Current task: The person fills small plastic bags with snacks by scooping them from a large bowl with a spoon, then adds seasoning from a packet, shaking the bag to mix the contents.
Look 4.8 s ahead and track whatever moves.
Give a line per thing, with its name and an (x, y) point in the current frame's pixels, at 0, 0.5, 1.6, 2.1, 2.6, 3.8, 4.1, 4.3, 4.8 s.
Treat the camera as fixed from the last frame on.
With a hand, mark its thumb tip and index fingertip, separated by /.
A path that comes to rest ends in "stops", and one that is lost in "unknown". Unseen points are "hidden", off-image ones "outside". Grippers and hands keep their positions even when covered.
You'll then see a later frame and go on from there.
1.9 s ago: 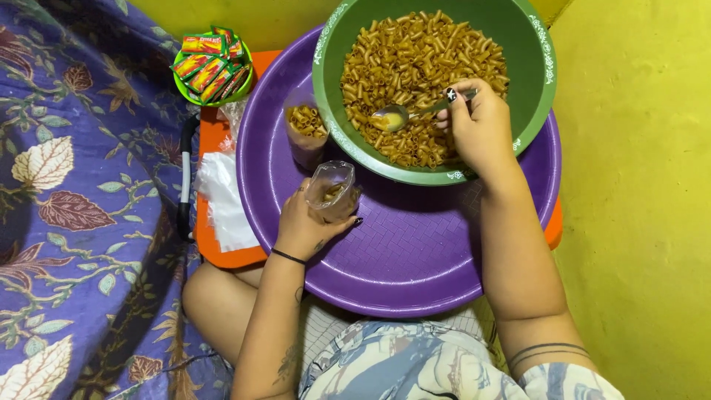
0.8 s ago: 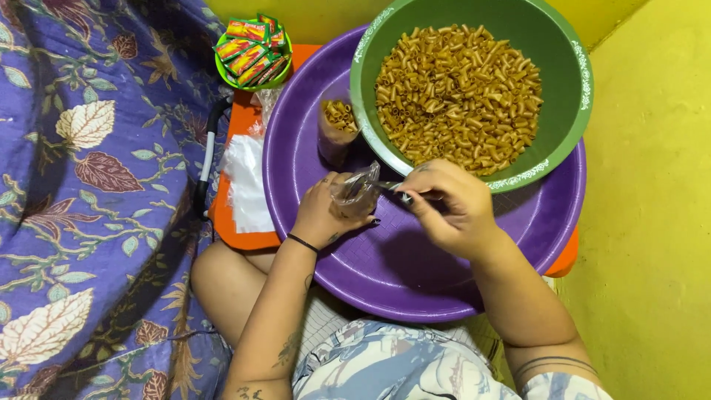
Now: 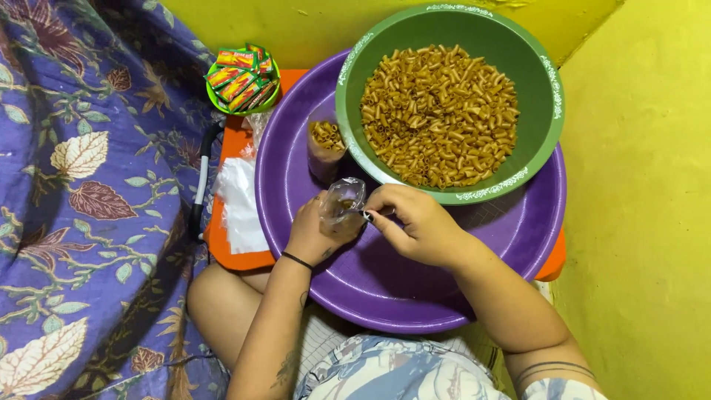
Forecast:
metal spoon: (359, 210) (358, 212) (360, 210) (357, 213) (365, 209) (364, 207) (364, 208) (362, 211) (463, 129)
left hand: (361, 231)/(344, 203) (365, 232)/(348, 202) (363, 242)/(350, 202) (360, 243)/(349, 204) (360, 240)/(353, 202) (365, 226)/(357, 213) (363, 230)/(347, 209) (367, 241)/(354, 204) (371, 242)/(357, 205)
right hand: (372, 212)/(370, 216) (372, 212)/(370, 218) (373, 207)/(374, 214) (368, 212)/(371, 219) (377, 205)/(378, 212) (377, 204)/(378, 208) (376, 206)/(375, 211) (374, 210)/(375, 215) (510, 116)/(494, 117)

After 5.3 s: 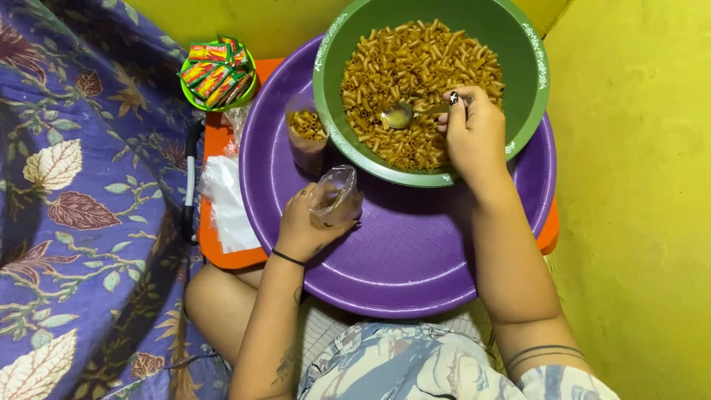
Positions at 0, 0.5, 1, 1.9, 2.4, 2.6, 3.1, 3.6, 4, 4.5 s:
metal spoon: (424, 110) (419, 112) (385, 140) (339, 204) (337, 201) (338, 199) (367, 172) (433, 100) (433, 110) (419, 114)
left hand: (357, 227)/(337, 194) (354, 230)/(334, 193) (352, 228)/(329, 193) (352, 228)/(333, 194) (349, 227)/(330, 190) (355, 228)/(329, 190) (362, 234)/(330, 185) (353, 249)/(320, 177) (317, 202)/(303, 178) (303, 196)/(302, 179)
right hand: (457, 100)/(445, 98) (464, 95)/(451, 96) (431, 115)/(416, 119) (346, 203)/(350, 205) (348, 199)/(349, 206) (349, 196)/(351, 204) (388, 170)/(388, 173) (458, 93)/(458, 100) (456, 113)/(456, 106) (359, 159)/(361, 142)

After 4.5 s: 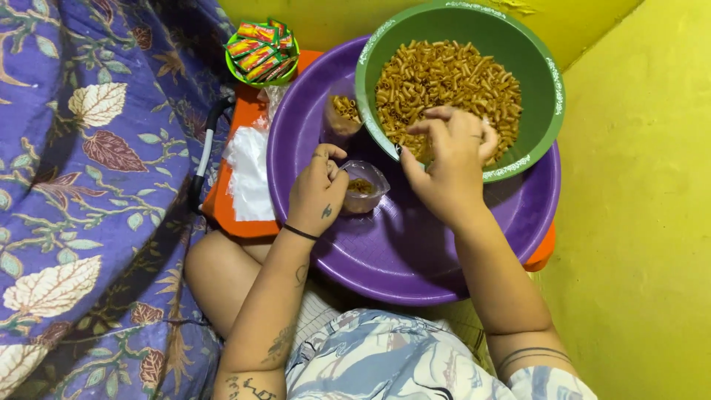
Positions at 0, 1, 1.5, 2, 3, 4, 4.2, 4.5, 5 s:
metal spoon: (455, 126) (430, 130) stops
green and red hot sauce packet: hidden hidden hidden (375, 140) (397, 164) (386, 157) (388, 160) (377, 167) (366, 179)
left hand: (339, 176)/(341, 161) (267, 95)/(257, 87) (244, 75)/(240, 66) (336, 143)/(351, 141) (393, 176)/(386, 172) (369, 173)/(351, 152) (364, 178)/(340, 164) (347, 182)/(338, 163) (353, 166)/(351, 149)
right hand: (404, 150)/(413, 134) (395, 166)/(401, 161) (406, 173)/(407, 162) (405, 154)/(393, 153) (403, 171)/(404, 170) (410, 156)/(413, 158) (414, 152)/(414, 157) (402, 155)/(403, 158) (379, 177)/(380, 172)

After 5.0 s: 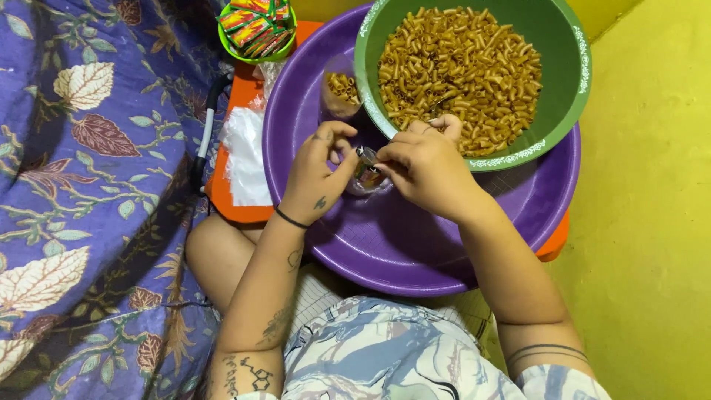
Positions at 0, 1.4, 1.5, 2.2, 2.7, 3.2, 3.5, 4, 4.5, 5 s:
small clear plastic snack bag: (366, 176) (356, 193) (356, 188) (358, 180) (352, 178) (346, 171) (346, 174) (342, 179) (346, 183) (348, 182)
left hand: (355, 155)/(353, 136) (347, 179)/(348, 182) (341, 174)/(345, 174) (355, 157)/(359, 154) (348, 158)/(347, 157) (353, 176)/(353, 192) (350, 177)/(356, 196) (349, 179)/(358, 181) (340, 174)/(339, 186) (341, 187)/(328, 172)
right hand: (383, 166)/(384, 162) (369, 186)/(367, 181) (370, 181)/(369, 178) (365, 174)/(368, 176) (359, 178)/(360, 177) (362, 174)/(359, 158) (361, 173)/(356, 152) (359, 165)/(352, 155) (358, 175)/(358, 155) (356, 178)/(352, 170)

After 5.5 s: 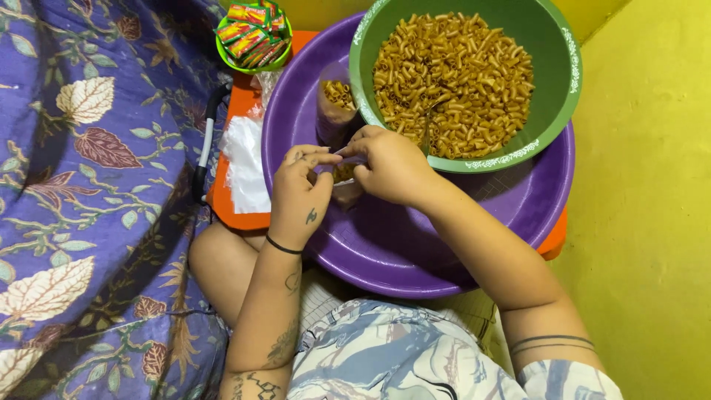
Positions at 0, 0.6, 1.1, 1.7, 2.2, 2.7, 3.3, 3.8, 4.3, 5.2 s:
metal spoon: (428, 120) (428, 120) (428, 120) (428, 120) (428, 120) (428, 120) (428, 120) (428, 120) (428, 120) (500, 81)
small clear plastic snack bag: (344, 182) (355, 166) (355, 168) (355, 167) (357, 168) (363, 166) (360, 173) (356, 171) (356, 165) (356, 163)
left hand: (321, 178)/(342, 160) (373, 206)/(332, 142) (362, 201)/(345, 160) (362, 200)/(341, 155) (378, 191)/(361, 155) (363, 172)/(359, 163) (341, 156)/(357, 142) (342, 170)/(357, 138) (359, 215)/(329, 146) (355, 177)/(319, 140)
right hand: (363, 170)/(348, 161) (381, 157)/(358, 143) (371, 161)/(374, 156) (379, 144)/(369, 131) (376, 150)/(371, 141) (385, 140)/(383, 132) (386, 155)/(374, 146) (379, 160)/(365, 144) (462, 137)/(439, 122) (507, 70)/(496, 79)

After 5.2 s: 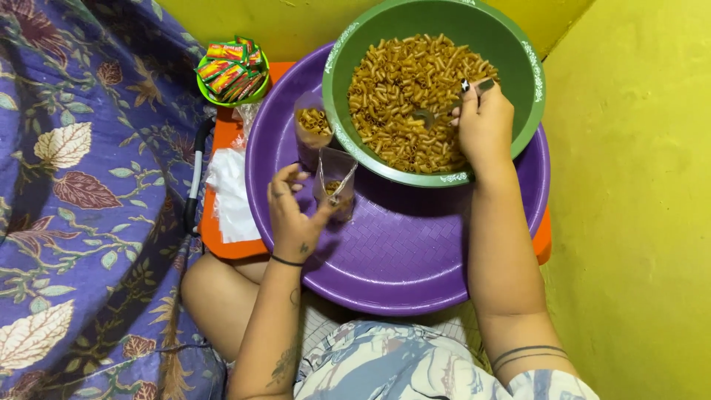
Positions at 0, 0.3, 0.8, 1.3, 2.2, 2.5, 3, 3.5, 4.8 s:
metal spoon: (450, 106) (450, 111) (438, 108) (361, 141) (325, 197) (326, 191) (330, 184) (328, 177) (324, 185)
left hand: (335, 200)/(297, 167) (312, 177)/(291, 151) (312, 196)/(287, 162) (354, 222)/(307, 170) (347, 220)/(319, 171) (350, 217)/(303, 176) (343, 225)/(318, 180) (346, 215)/(304, 173) (338, 213)/(313, 179)
right hand: (472, 88)/(463, 97) (476, 89)/(470, 98) (477, 87)/(477, 84) (400, 115)/(392, 120) (343, 191)/(347, 193) (346, 184)/(351, 187) (349, 177)/(351, 180) (351, 171)/(351, 174) (344, 185)/(349, 188)

